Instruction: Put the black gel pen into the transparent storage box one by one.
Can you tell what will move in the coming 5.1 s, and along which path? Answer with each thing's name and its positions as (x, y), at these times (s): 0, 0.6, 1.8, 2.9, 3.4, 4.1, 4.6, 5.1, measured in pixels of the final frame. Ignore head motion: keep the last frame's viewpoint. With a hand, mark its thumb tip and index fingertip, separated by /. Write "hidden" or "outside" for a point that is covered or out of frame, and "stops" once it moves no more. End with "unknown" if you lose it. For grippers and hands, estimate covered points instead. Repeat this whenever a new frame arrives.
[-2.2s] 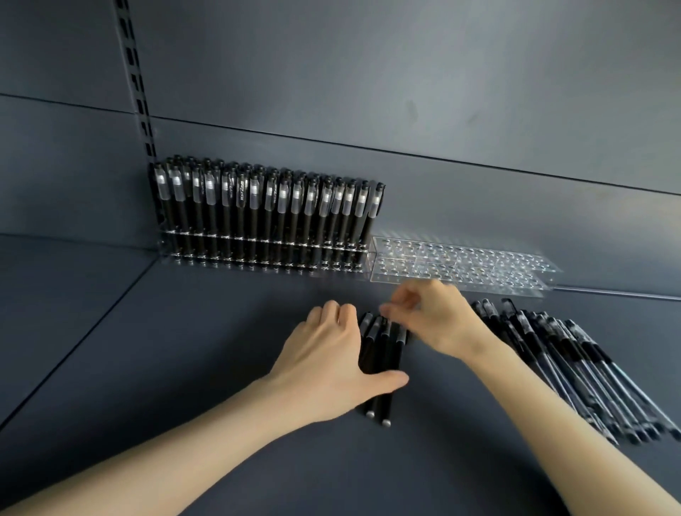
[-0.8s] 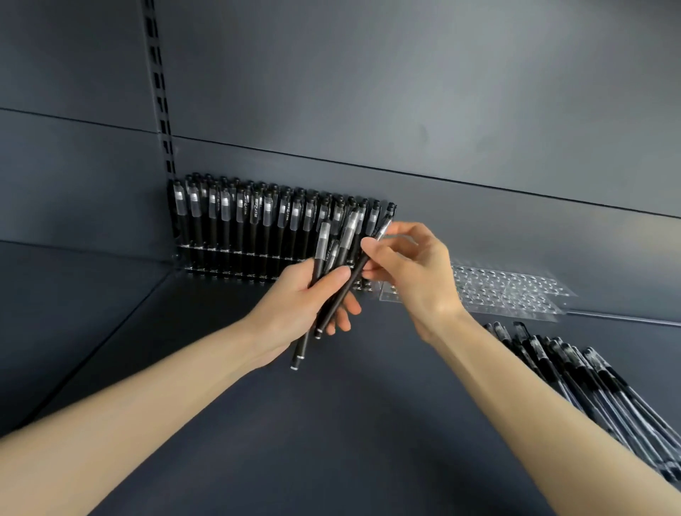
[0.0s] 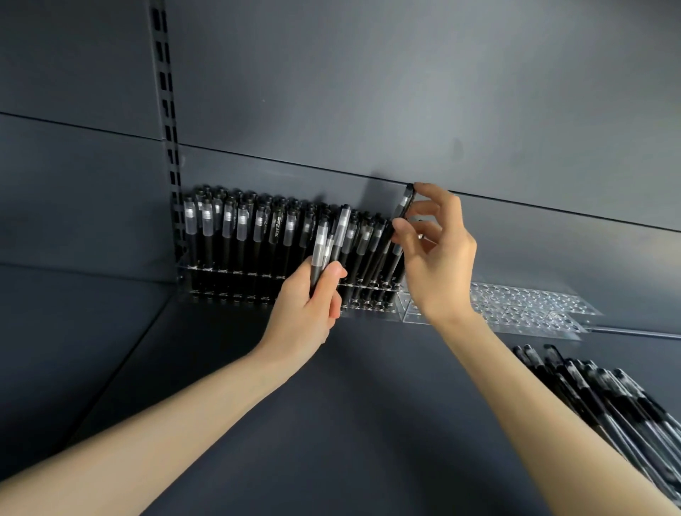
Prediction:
black gel pen: (389, 234) (382, 260) hidden hidden hidden hidden hidden hidden
black gel pen: (329, 271) (328, 272) (378, 273) (389, 263) hidden hidden hidden hidden
black gel pen: (317, 283) (316, 283) (348, 310) (332, 288) (358, 298) (425, 241) (400, 263) (406, 262)
black gel pen: (313, 285) (311, 285) (337, 309) (324, 291) (345, 304) (335, 290) (336, 282) (353, 291)
left hand: (341, 264)/(345, 280) (338, 263)/(346, 279) (375, 292)/(378, 299) (351, 270)/(353, 288) (376, 293)/(381, 308) (356, 279)/(367, 294) (351, 278)/(345, 299) (360, 287)/(364, 301)
right hand: (401, 217)/(413, 184) (380, 244)/(383, 223) (386, 248)/(394, 221) (394, 245)/(392, 222) (366, 274)/(378, 256) (435, 218)/(457, 197) (411, 239)/(410, 218) (413, 241)/(416, 228)

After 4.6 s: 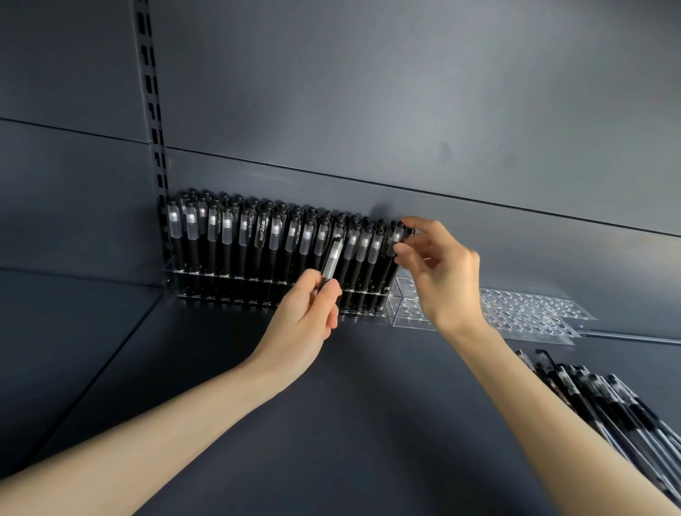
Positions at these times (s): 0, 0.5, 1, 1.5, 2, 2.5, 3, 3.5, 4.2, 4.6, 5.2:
black gel pen: (323, 285) (341, 294) (351, 326) (420, 253) (408, 260) (394, 270) stops
clear-barrel black gel pen: hidden hidden hidden hidden hidden hidden hidden hidden (538, 435) (538, 398) (468, 285)
clear-barrel black gel pen: hidden hidden hidden hidden hidden hidden hidden hidden (533, 423) (536, 387) (457, 286)
left hand: (337, 282)/(331, 303) (346, 290)/(350, 305) (371, 321)/(363, 319) (345, 330)/(336, 304) (342, 332)/(329, 305) (343, 334)/(326, 310) (412, 354)/(393, 333) (617, 429)/(544, 384) (567, 408)/(573, 437) (580, 379)/(587, 380) (468, 296)/(480, 306)
right hand: (399, 242)/(398, 221) (400, 244)/(404, 231) (365, 287)/(368, 257) (442, 238)/(449, 205) (428, 245)/(431, 214) (413, 256)/(410, 234) (451, 271)/(447, 265) (592, 384)/(575, 368) (606, 401)/(574, 362) (607, 375)/(584, 346) (494, 263)/(506, 245)

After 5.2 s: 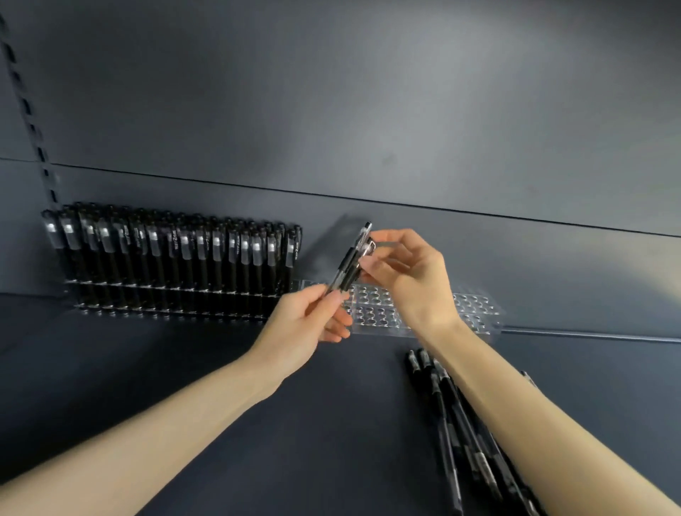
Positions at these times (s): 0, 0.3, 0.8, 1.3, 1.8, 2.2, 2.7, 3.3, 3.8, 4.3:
clear-barrel black gel pen: (346, 281) (348, 236) (330, 236) (320, 257) stops
clear-barrel black gel pen: (335, 283) (298, 266) (297, 262) (296, 264) (344, 269) (345, 238) (330, 256) stops
left hand: (337, 291)/(352, 301) (295, 271)/(304, 292) (290, 269)/(306, 284) (290, 271)/(305, 287) (319, 295)/(325, 289) (324, 324)/(318, 302) (324, 326)/(316, 306) (329, 325)/(320, 311) (472, 379)/(435, 359) (446, 391)/(417, 381)
right hand: (362, 257)/(368, 239) (369, 211)/(377, 193) (340, 209)/(344, 192) (333, 235)/(326, 221) (340, 234)/(355, 215) (349, 210)/(369, 195) (332, 238)/(339, 221) (353, 245)/(351, 232) (462, 343)/(452, 339) (481, 387)/(460, 363)

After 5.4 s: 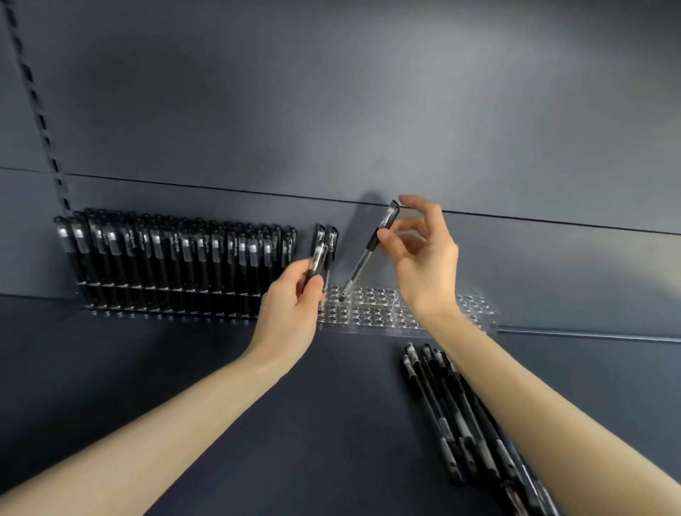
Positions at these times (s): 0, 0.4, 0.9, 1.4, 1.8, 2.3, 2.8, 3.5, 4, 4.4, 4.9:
clear-barrel black gel pen: (369, 250) (348, 245) (337, 262) stops
clear-barrel black gel pen: (309, 283) (295, 282) (301, 275) (332, 293) (370, 245) (353, 257) stops
clear-barrel black gel pen: hidden hidden hidden hidden hidden hidden hidden hidden (411, 408) (407, 401) (397, 322)
clear-barrel black gel pen: hidden hidden hidden hidden hidden hidden hidden hidden (396, 406) (391, 401) (384, 323)
left hand: (318, 273)/(325, 261) (301, 272)/(307, 263) (302, 280)/(308, 277) (332, 298)/(343, 305) (334, 322)/(334, 303) (337, 333)/(332, 307) (337, 336)/(328, 312) (465, 388)/(418, 357) (434, 372)/(413, 392) (424, 359)/(403, 388) (399, 309)/(411, 319)
right hand: (382, 229)/(397, 202) (358, 228)/(363, 204) (349, 248)/(344, 228) (339, 269)/(343, 252) (386, 221)/(396, 202) (362, 237)/(362, 221) (362, 248)/(360, 231) (452, 362)/(440, 344) (454, 376)/(438, 348) (459, 369)/(448, 357) (416, 284)/(420, 285)

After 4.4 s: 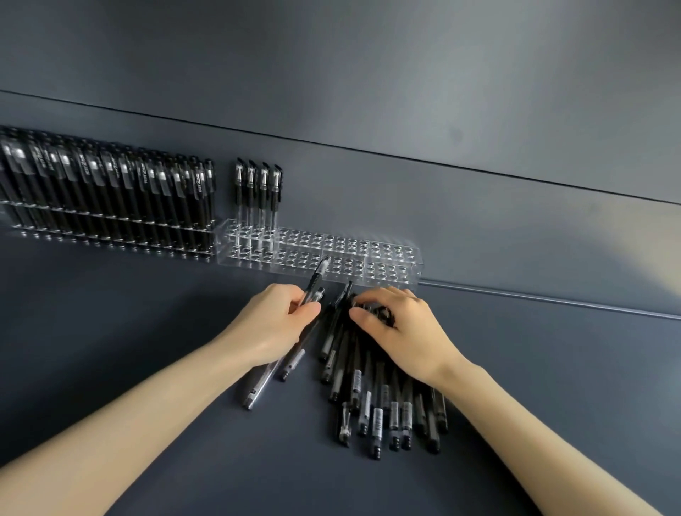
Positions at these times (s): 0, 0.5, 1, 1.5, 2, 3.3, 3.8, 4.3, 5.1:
clear-barrel black gel pen: (302, 335) (295, 258) (300, 182) (290, 195) (289, 202) stops
clear-barrel black gel pen: (286, 333) (283, 259) (238, 212) (242, 212) (245, 216) (299, 205) stops
clear-barrel black gel pen: hidden (324, 319) (324, 319) (324, 319) (324, 319) (324, 319) (324, 319) (322, 321) (342, 279)
clear-barrel black gel pen: hidden (298, 334) (298, 334) (298, 334) (298, 334) (298, 334) (298, 334) (298, 328) (298, 316)
left hand: (317, 295)/(294, 321) (292, 244)/(304, 254) (233, 206)/(242, 230) (233, 212)/(241, 221) (232, 211)/(246, 222) (269, 271)/(271, 247) (271, 273)/(269, 264) (344, 317)/(321, 296) (332, 289)/(335, 301)
right hand: (352, 307)/(351, 298) (310, 219)/(313, 220) (315, 155)/(322, 134) (293, 175)/(297, 155) (294, 188)/(292, 171) (303, 186)/(303, 167) (311, 194)/(310, 176) (352, 294)/(350, 280) (354, 262)/(358, 248)

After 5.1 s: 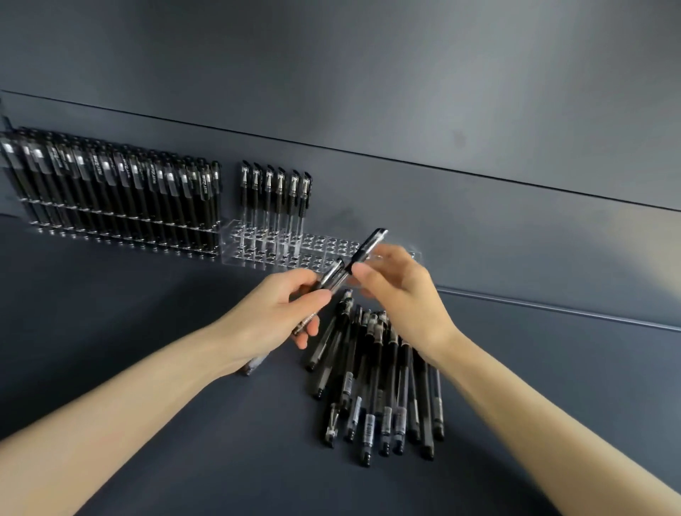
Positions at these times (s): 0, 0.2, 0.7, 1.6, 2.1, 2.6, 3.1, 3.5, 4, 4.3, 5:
clear-barrel black gel pen: (340, 282) (340, 255) (330, 222) (313, 208) stops
clear-barrel black gel pen: (295, 317) (293, 292) (284, 251) (264, 227) (296, 243) (334, 183) (323, 206) (325, 212) stops
clear-barrel black gel pen: hidden hidden hidden hidden hidden hidden hidden hidden hidden (328, 340) (345, 310)
left hand: (329, 292)/(332, 304) (325, 271)/(330, 276) (310, 243)/(308, 241) (276, 216)/(285, 218) (303, 237)/(311, 248) (299, 265)/(304, 251) (300, 267)/(303, 252) (299, 268)/(302, 253) (350, 305)/(329, 290) (366, 332)/(336, 298) (359, 299)/(358, 295)
right hand: (352, 265)/(358, 252) (347, 224)/(347, 217) (337, 195)/(351, 181) (318, 196)/(322, 174) (304, 209)/(310, 191) (350, 153)/(361, 140) (331, 186)/(332, 166) (335, 196)/(333, 177) (357, 249)/(354, 247) (361, 322)/(355, 299) (376, 291)/(374, 277)

